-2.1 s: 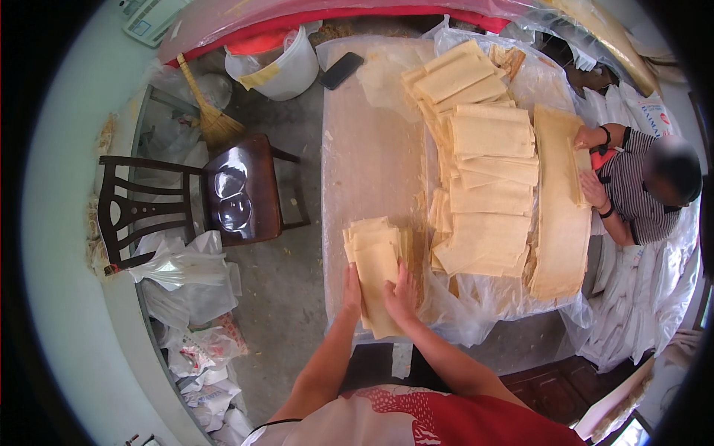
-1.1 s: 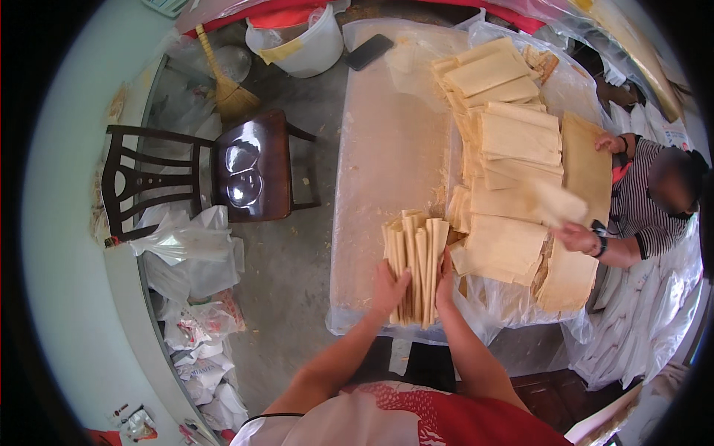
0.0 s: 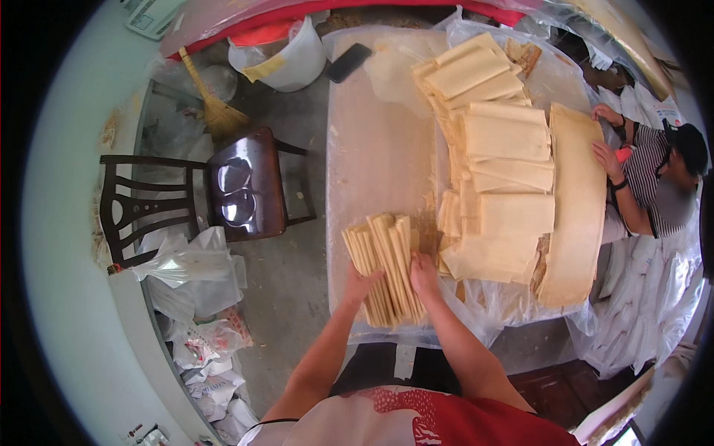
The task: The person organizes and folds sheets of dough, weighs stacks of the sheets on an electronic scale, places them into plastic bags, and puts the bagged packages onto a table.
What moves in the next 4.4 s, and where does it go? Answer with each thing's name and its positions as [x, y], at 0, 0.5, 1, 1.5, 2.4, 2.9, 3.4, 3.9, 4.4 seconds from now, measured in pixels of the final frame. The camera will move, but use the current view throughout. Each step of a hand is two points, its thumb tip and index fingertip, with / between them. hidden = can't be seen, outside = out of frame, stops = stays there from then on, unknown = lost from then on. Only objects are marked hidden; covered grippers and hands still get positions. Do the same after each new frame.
thick stack of folded dough sheets: [385, 269] [390, 266] [388, 289] [385, 266] [485, 440] outside outside outside outside
left hand: [381, 268]/[368, 255] [387, 269]/[381, 253] [386, 305]/[382, 283] [356, 272]/[371, 256] [493, 428]/[510, 404] outside outside outside outside
right hand: [413, 255]/[411, 249] [392, 269]/[405, 244] [401, 313]/[413, 278] [395, 325]/[405, 286] outside/[493, 428] outside outside outside outside

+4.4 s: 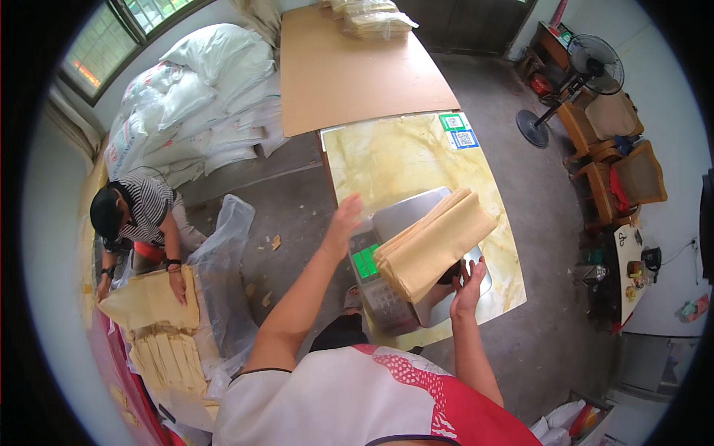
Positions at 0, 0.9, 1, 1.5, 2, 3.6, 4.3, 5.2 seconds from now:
left hand: [358, 205]/[359, 196] [249, 341]/[247, 339] [252, 342]/[250, 341] [212, 373]/[213, 371] outside unknown
right hand: [482, 265]/[480, 259] [434, 301]/[429, 301] [423, 308]/[418, 309] [275, 340]/[274, 340] [211, 363]/[214, 364] [144, 295]/[145, 295] [229, 360]/[228, 357] [210, 385]/[213, 381]

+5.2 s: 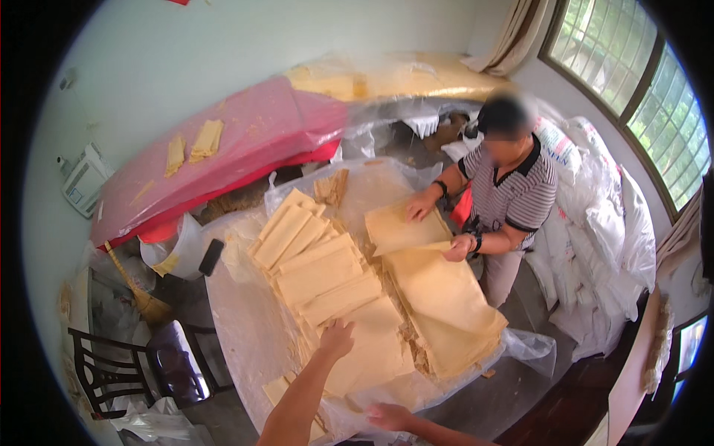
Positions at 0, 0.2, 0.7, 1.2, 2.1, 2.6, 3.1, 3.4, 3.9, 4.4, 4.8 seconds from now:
small stack of folded dough sheets: [368, 343] [368, 343] [367, 360] [361, 359] [340, 345] [346, 341] [357, 352] [369, 386] [365, 381] [351, 367] [349, 357]
left hand: [352, 341]/[354, 324] [347, 329]/[351, 310] [342, 362]/[349, 354] [352, 357]/[350, 341] [316, 348]/[318, 333] [313, 340]/[322, 324] [336, 353]/[339, 338] [352, 361]/[343, 353] [356, 369]/[351, 358] [342, 378]/[339, 349] [342, 372]/[339, 350]
right hand: [366, 419]/[365, 412] [370, 397]/[372, 396] [364, 372]/[370, 372] [366, 366]/[367, 365] [342, 352]/[341, 349] [356, 353]/[355, 357] [361, 353]/[363, 352] [387, 396]/[383, 390] [367, 385]/[370, 375] [359, 385]/[369, 354] [358, 377]/[367, 365]

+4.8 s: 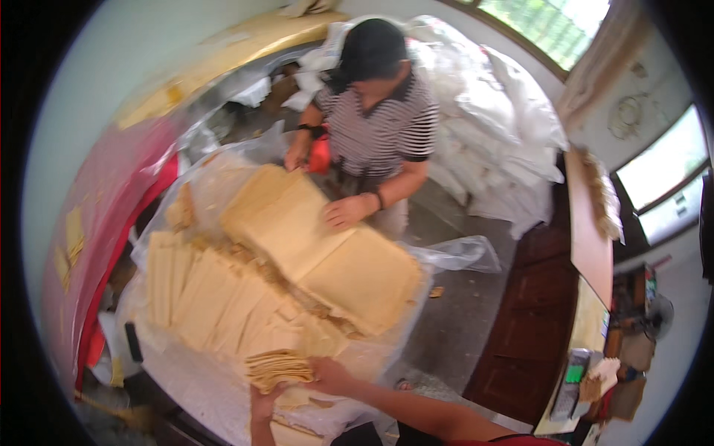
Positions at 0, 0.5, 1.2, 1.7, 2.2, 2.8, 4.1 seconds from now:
small stack of folded dough sheets: [279, 370] [352, 383] [557, 401] [604, 376] [602, 371] [600, 360] [588, 341]
left hand: [285, 386]/[271, 366] [331, 377]/[340, 371] [555, 408]/[556, 391] [606, 376]/[604, 369] [602, 366]/[599, 368] [600, 359]/[601, 349] [587, 341]/[586, 332]
right hand: [302, 383]/[303, 365] [377, 413]/[379, 391] [548, 415]/[554, 408] [603, 395]/[602, 389] [602, 389]/[598, 384] [602, 387]/[602, 382] [596, 401]/[593, 400]

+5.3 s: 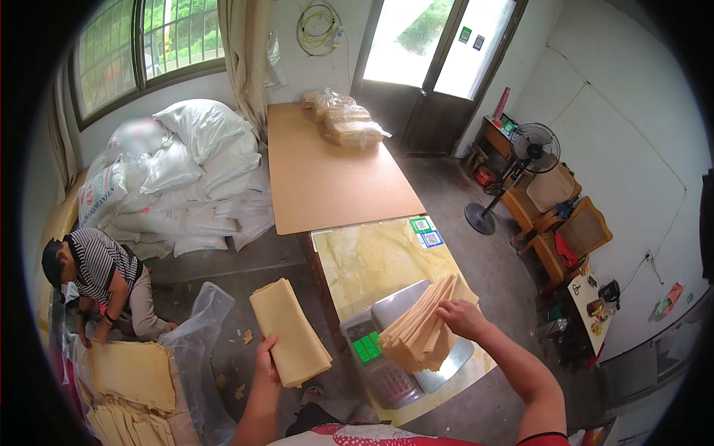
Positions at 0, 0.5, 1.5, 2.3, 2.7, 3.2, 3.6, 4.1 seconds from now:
small stack of folded dough sheets: [290, 332] [337, 323] [297, 307] [290, 317] [281, 319] [324, 398] [342, 445] outside
folded dough sheet: [448, 312] [450, 301] [299, 305] [294, 315] [288, 318] hidden hidden hidden
folded dough sheet: hidden hidden hidden [442, 318] [442, 304] [348, 399] [347, 444] outside
left hand: [277, 338]/[277, 324] [323, 327]/[321, 305] [280, 314]/[284, 294] [276, 322]/[282, 303] [271, 329]/[274, 312] [312, 391]/[306, 372] [318, 439]/[317, 425] outside/[270, 439]
right hand: [446, 317]/[443, 314] [445, 319]/[442, 313] [407, 308]/[402, 296] [446, 330]/[443, 324] [488, 315]/[483, 307] [366, 386]/[362, 382] [352, 422]/[353, 415] [291, 439]/[290, 434]

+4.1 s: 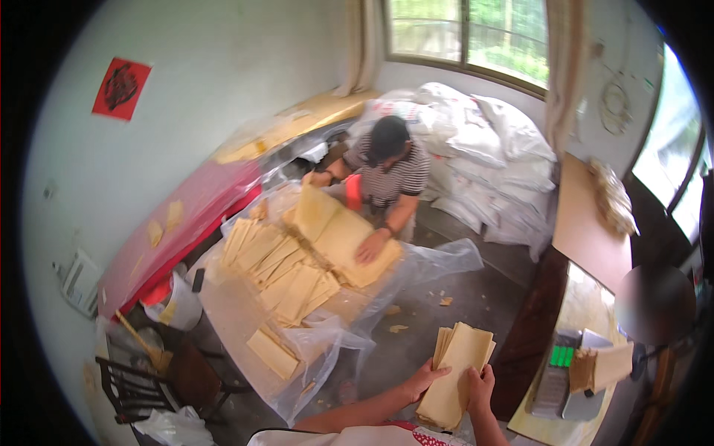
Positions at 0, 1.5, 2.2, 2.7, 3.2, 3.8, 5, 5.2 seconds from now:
small stack of folded dough sheets: [455, 375] [271, 272] [271, 272] [271, 272] [271, 272] hidden hidden hidden
folded dough sheet: [460, 375] [269, 271] [269, 271] [269, 271] [269, 271] hidden hidden hidden
single creased dough sheet: [272, 352] [273, 360] [264, 353] [257, 351] [261, 348] [257, 325] [374, 381] [396, 383]
left hand: [449, 365]/[450, 360] [289, 377]/[279, 379] [272, 375]/[273, 369] [256, 377]/[260, 365] [260, 384]/[257, 376] [256, 369]/[260, 359] [359, 358]/[360, 354] [383, 367]/[380, 362]
right hand: [471, 370]/[472, 367] [303, 304]/[305, 304] [293, 353]/[299, 354] [281, 342]/[285, 346] [296, 331]/[297, 332] [285, 327]/[271, 315] [365, 367]/[368, 365] [394, 371]/[394, 369]

